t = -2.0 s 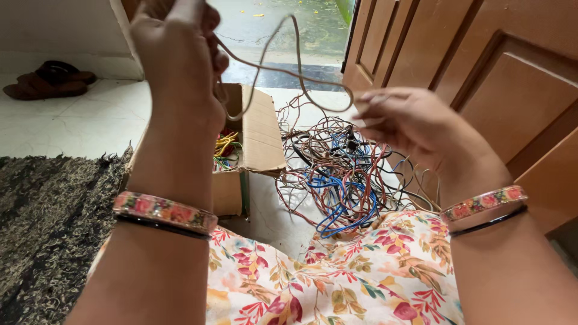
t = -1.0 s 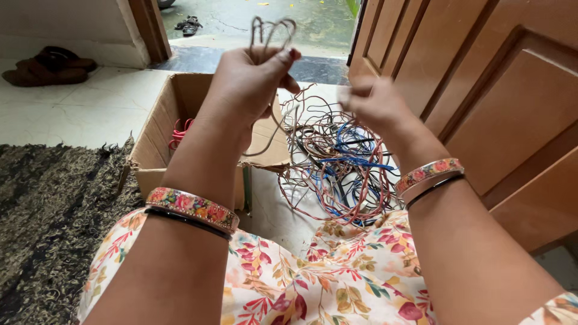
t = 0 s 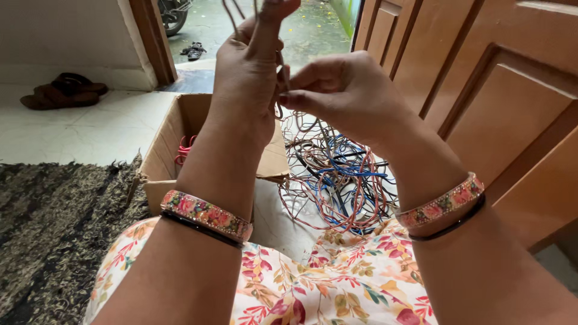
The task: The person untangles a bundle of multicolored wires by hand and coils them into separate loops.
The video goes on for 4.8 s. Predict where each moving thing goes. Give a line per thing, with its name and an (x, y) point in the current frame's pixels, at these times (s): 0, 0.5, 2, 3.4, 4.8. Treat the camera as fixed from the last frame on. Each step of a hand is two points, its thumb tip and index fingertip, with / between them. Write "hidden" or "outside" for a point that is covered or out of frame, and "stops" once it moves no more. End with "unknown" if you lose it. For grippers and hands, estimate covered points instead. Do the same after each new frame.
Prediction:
beige wire: (275, 63) (277, 61) (305, 59) (284, 83) (275, 78)
left hand: (276, 0)/(293, 17) (276, 16)/(306, 51) (290, 15)/(319, 30) (257, 36)/(277, 32) (208, 21)/(231, 19)
right hand: (288, 99)/(280, 87) (365, 75)/(359, 75) (319, 63)/(300, 45) (288, 105)/(293, 125) (297, 76)/(304, 72)

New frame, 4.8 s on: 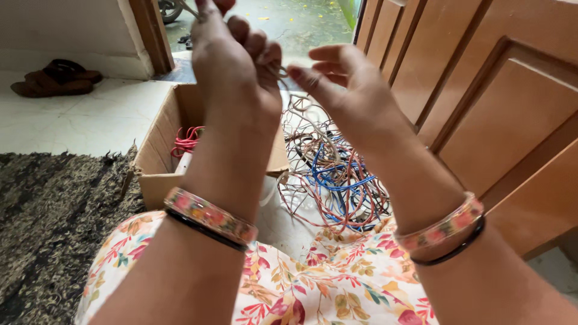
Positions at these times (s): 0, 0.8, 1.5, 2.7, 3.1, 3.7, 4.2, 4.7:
beige wire: (275, 70) (297, 93) (331, 74) (332, 63) (339, 58) (258, 55) (272, 65) (247, 90)
left hand: (205, 7)/(230, 6) outside/(260, 6) (315, 64)/(328, 83) (333, 51)/(340, 74) (334, 39)/(345, 64) (233, 33)/(252, 49) (235, 25)/(265, 27) (184, 16)/(210, 32)
right hand: (300, 68)/(306, 64) (321, 91)/(310, 74) (340, 68)/(341, 35) (381, 33)/(375, 34) (356, 51)/(333, 53) (299, 111)/(300, 102) (299, 92)/(291, 64) (293, 114)/(303, 70)

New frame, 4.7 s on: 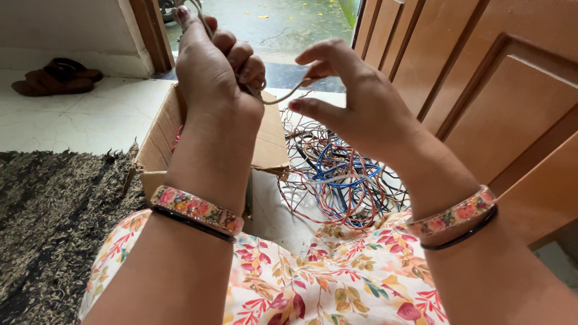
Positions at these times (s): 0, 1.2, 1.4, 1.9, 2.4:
beige wire: (248, 86) (353, 73) (350, 72) (307, 52) (292, 43)
left hand: (185, 12)/(211, 28) (362, 78)/(355, 108) (356, 78)/(348, 103) (315, 14)/(311, 47) (296, 22)/(313, 44)
right hand: (294, 108)/(304, 65) (367, 76)/(372, 65) (385, 55)/(407, 42) (407, 29)/(397, 6) (351, 37)/(340, 15)

